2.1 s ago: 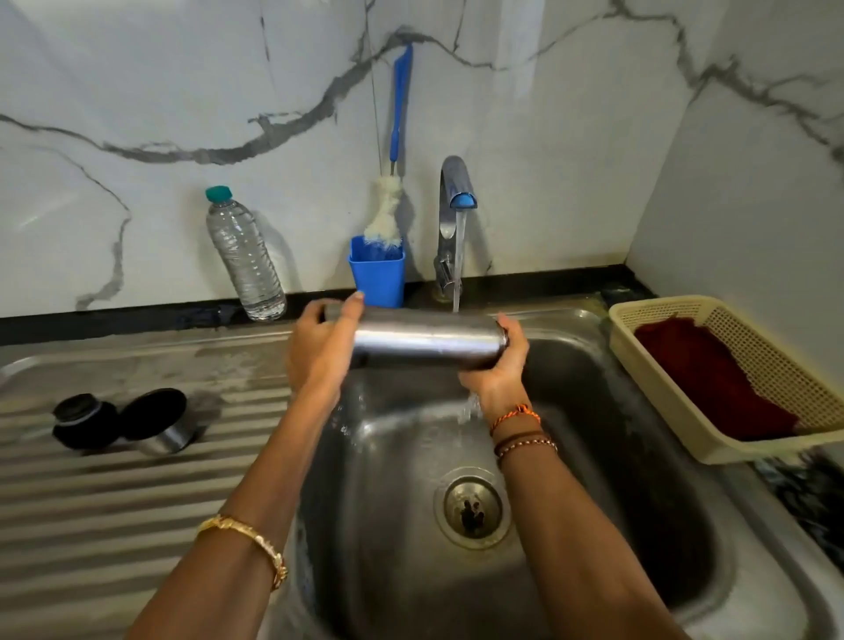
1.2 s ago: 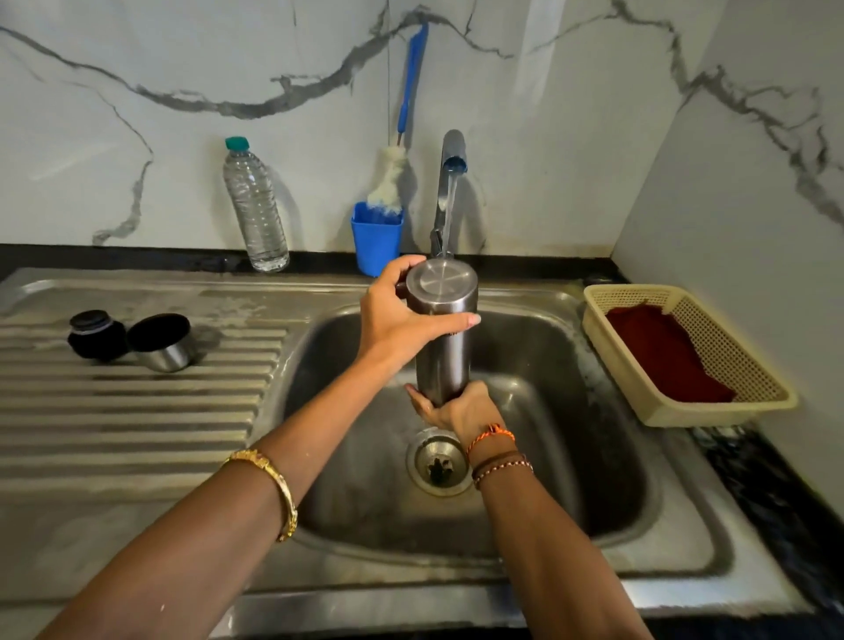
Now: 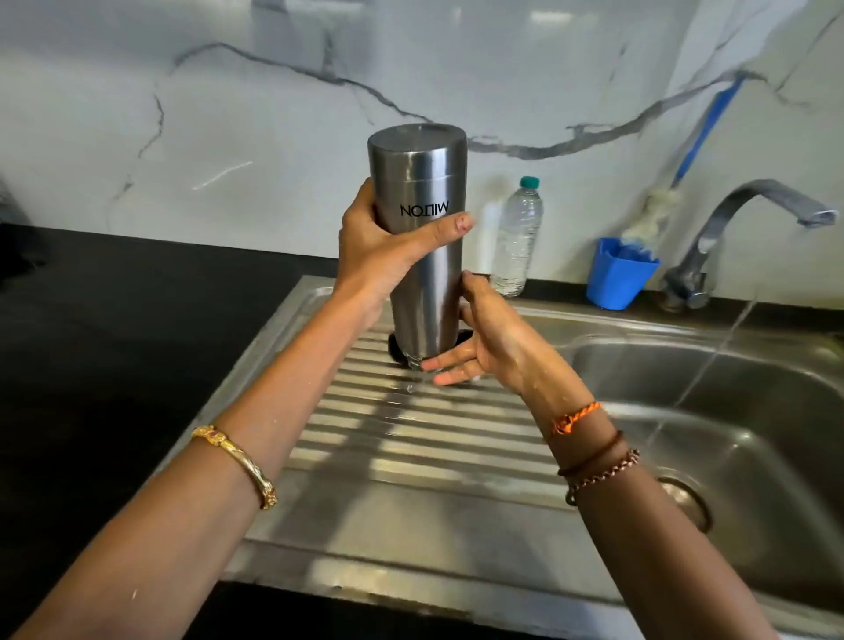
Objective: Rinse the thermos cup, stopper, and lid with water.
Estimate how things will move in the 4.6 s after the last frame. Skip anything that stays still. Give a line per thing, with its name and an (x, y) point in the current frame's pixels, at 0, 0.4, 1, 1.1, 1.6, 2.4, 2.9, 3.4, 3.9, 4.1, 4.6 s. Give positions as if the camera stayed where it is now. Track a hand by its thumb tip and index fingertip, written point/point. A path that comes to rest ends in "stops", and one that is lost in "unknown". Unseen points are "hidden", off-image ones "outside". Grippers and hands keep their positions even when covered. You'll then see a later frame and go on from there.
steel thermos bottle: (422, 251) (315, 275) (310, 275) (311, 274) (308, 280) (308, 280) (308, 280) hidden hidden hidden hidden
black thermos stopper: (397, 348) (397, 348) (397, 348) (397, 348) (416, 340) (452, 326) (678, 348) (700, 326) (715, 311) (736, 316) (710, 318)
left hand: (477, 225)/(421, 184) (342, 252)/(308, 220) (329, 266)/(303, 233) (329, 269)/(302, 236) (318, 264)/(262, 231) (425, 317)/(434, 316) (662, 326)/(684, 340) (702, 302)/(712, 309) (711, 287)/(726, 298) (737, 289)/(742, 301) (712, 281)/(721, 298)
right hand: (458, 277)/(438, 294) (339, 260)/(332, 278) (335, 269)/(328, 287) (336, 270)/(330, 286) (362, 277)/(353, 279) (456, 296)/(459, 290) (713, 328)/(705, 321) (721, 304)/(705, 293) (751, 301)/(738, 289) (766, 297)/(746, 294) (737, 288)/(708, 314)

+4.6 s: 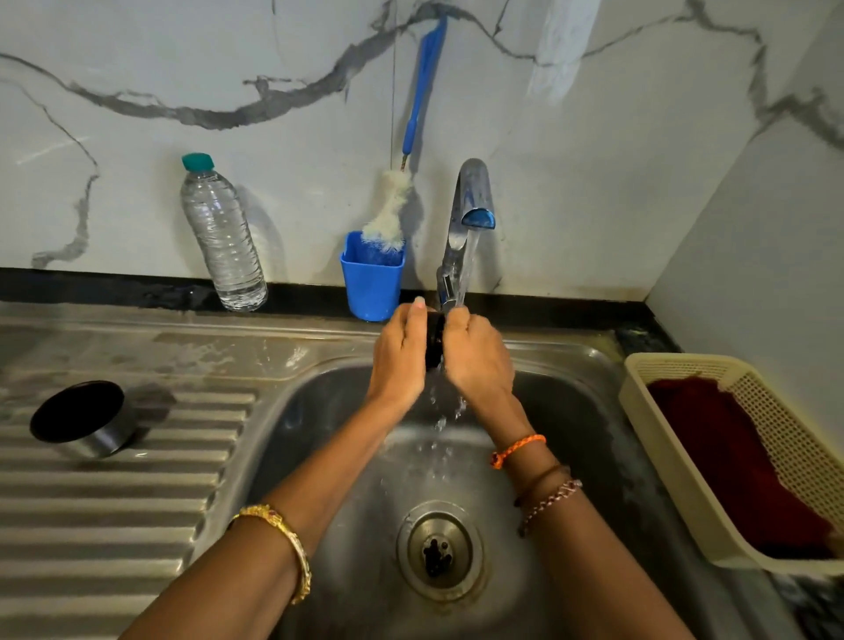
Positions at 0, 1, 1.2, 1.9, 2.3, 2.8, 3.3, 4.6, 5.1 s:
black thermos stopper: (434, 339) (433, 341) (432, 342) (434, 345) (430, 348) (445, 340) (456, 333) (422, 388) (240, 442)
left hand: (417, 296)/(437, 315) (415, 316)/(429, 348) (423, 301)/(448, 321) (436, 295)/(455, 328) (440, 310)/(457, 348) (431, 282)/(456, 313) (465, 309)/(451, 292) (439, 407)/(435, 338) (213, 415)/(237, 382)
right hand: (457, 302)/(436, 333) (404, 374)/(392, 326) (441, 323)/(435, 292) (438, 332)/(433, 303) (435, 342)/(433, 300) (462, 335)/(478, 308) (461, 323)/(450, 328) (435, 416)/(427, 406) (226, 420)/(221, 439)

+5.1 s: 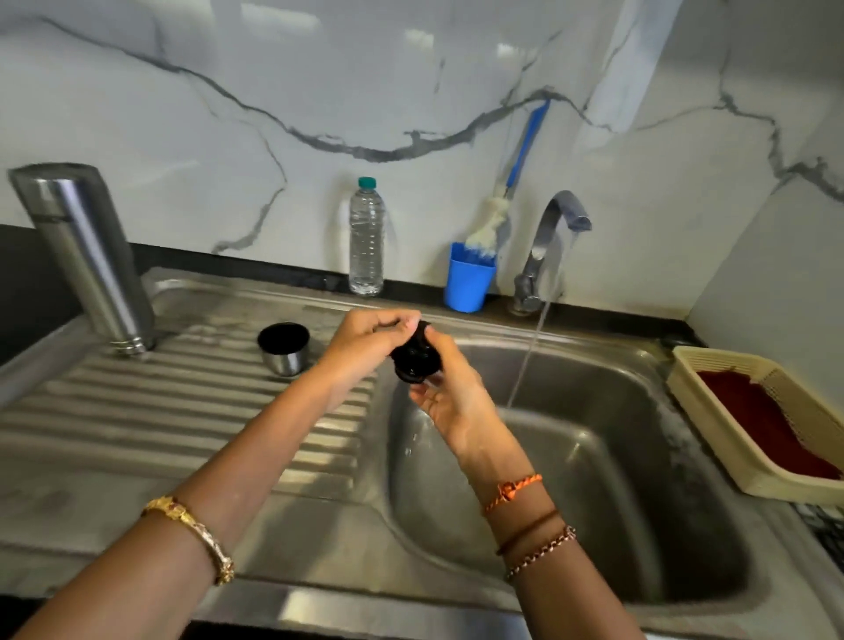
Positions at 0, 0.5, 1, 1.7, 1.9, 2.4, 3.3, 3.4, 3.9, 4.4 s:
black thermos stopper: (415, 354) (207, 367) (209, 338) (207, 333) (199, 331) (199, 331) hidden hidden hidden hidden
steel cup lid with black lining: (283, 348) (283, 348) (283, 348) (283, 348) (288, 347) (397, 343) (540, 305) (528, 312) (538, 303) (539, 298)
left hand: (417, 324)/(424, 310) (193, 339)/(194, 338) (185, 335)/(182, 316) (205, 333)/(202, 314) (233, 350)/(253, 328) (380, 327)/(389, 311) (527, 295)/(532, 291) (521, 295)/(531, 290) (522, 285)/(535, 272) (542, 275)/(536, 283)
right hand: (422, 329)/(410, 346) (202, 350)/(192, 372) (201, 316)/(212, 321) (258, 306)/(264, 300) (261, 366)/(279, 367) (401, 319)/(400, 344) (517, 325)/(523, 310) (512, 333)/(533, 300) (541, 282)/(527, 285) (564, 276)/(550, 290)

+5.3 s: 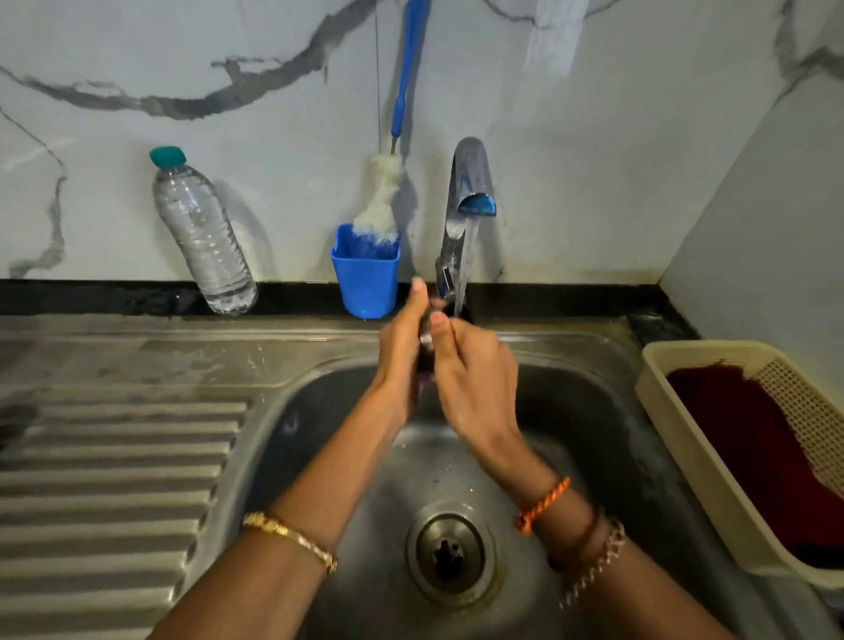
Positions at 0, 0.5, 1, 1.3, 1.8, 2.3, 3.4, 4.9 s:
steel cup lid with black lining: (433, 335) (430, 332) (445, 332) (441, 332) (449, 350) (457, 351) (443, 344) (457, 331)
left hand: (427, 273)/(457, 302) (431, 284)/(437, 309) (428, 288)/(440, 300) (428, 293)/(427, 307) (441, 305)/(455, 318) (425, 337)/(431, 331) (408, 323)/(422, 307) (447, 283)/(467, 310)
right hand: (430, 310)/(420, 345) (413, 357)/(426, 350) (428, 334)/(405, 338) (420, 353)/(411, 377) (473, 302)/(456, 321) (476, 309)/(463, 329) (428, 360)/(421, 328) (472, 327)/(447, 361)

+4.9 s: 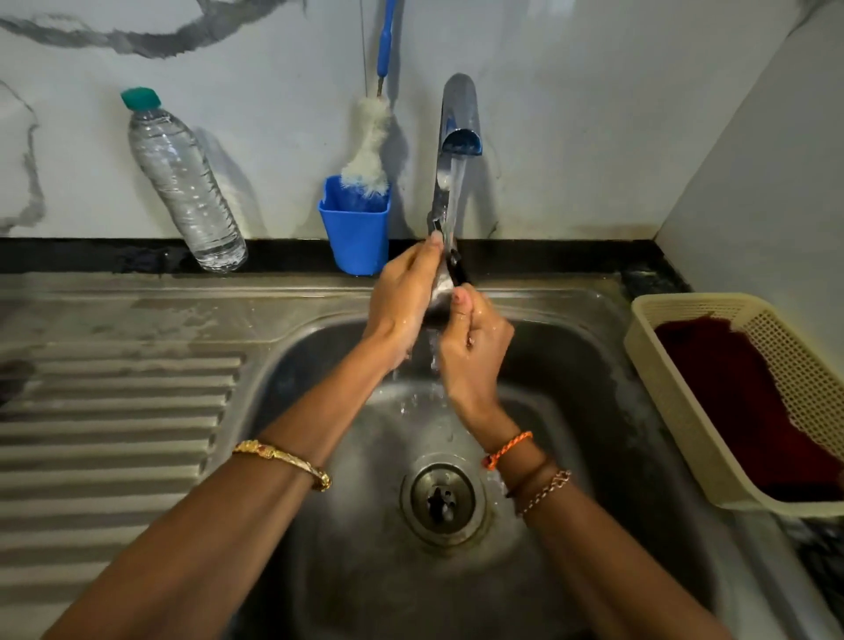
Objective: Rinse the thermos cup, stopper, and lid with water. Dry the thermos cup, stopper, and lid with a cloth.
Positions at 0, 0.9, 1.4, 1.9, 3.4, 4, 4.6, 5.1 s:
steel cup lid with black lining: (444, 281) (390, 356) (120, 368) (57, 386) stops
chrome tap handle: (439, 231) (439, 231) (439, 231) (439, 231) (436, 239) (442, 248) stops
left hand: (435, 233)/(456, 261) (394, 408)/(387, 317) (134, 414)/(121, 332) (69, 409)/(45, 358) (253, 380)/(270, 354) (269, 363)/(273, 340) (240, 407)/(245, 387) (270, 471)/(268, 435)
right hand: (459, 277)/(435, 312) (430, 353)/(412, 347) (112, 342)/(128, 344) (48, 356)/(69, 378) (427, 243)/(466, 258) (435, 273)/(447, 295) (480, 413)/(478, 361) (710, 427)/(743, 411)

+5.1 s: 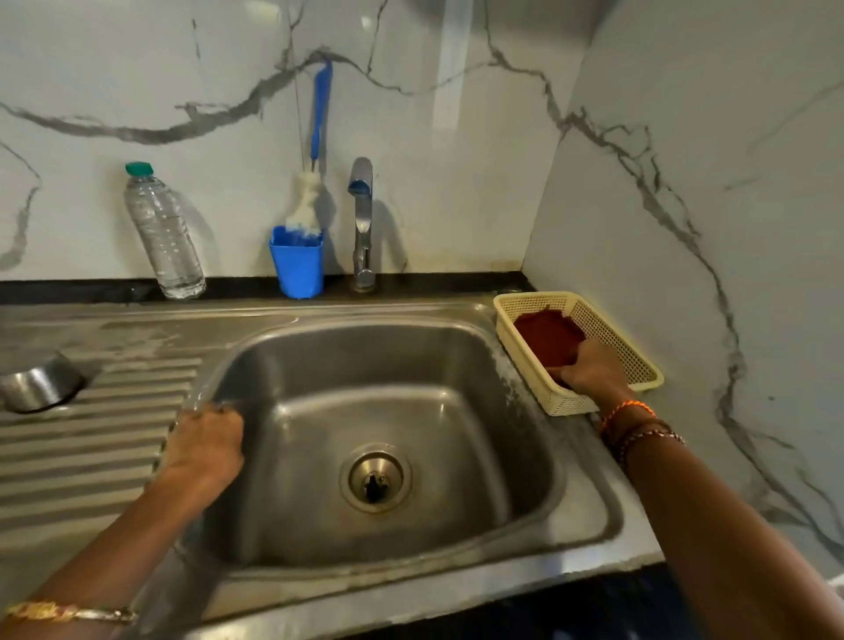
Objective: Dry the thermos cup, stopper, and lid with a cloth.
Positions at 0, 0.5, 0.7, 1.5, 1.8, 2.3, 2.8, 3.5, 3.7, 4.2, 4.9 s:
red cloth: (549, 338) (549, 338) (555, 349) (562, 344) (613, 261) (159, 397) outside outside outside outside (93, 511)
left hand: (229, 432)/(227, 410) (220, 444)/(199, 429) (219, 443)/(199, 426) (235, 437)/(205, 429) (239, 434)/(214, 429) (21, 436)/(42, 409) outside outside outside outside outside
right hand: (544, 367)/(565, 358) (556, 354)/(560, 349) (569, 333)/(572, 328) (567, 316)/(580, 323) (637, 245)/(623, 255) (236, 326)/(194, 344) outside outside outside outside (107, 467)/(126, 438)

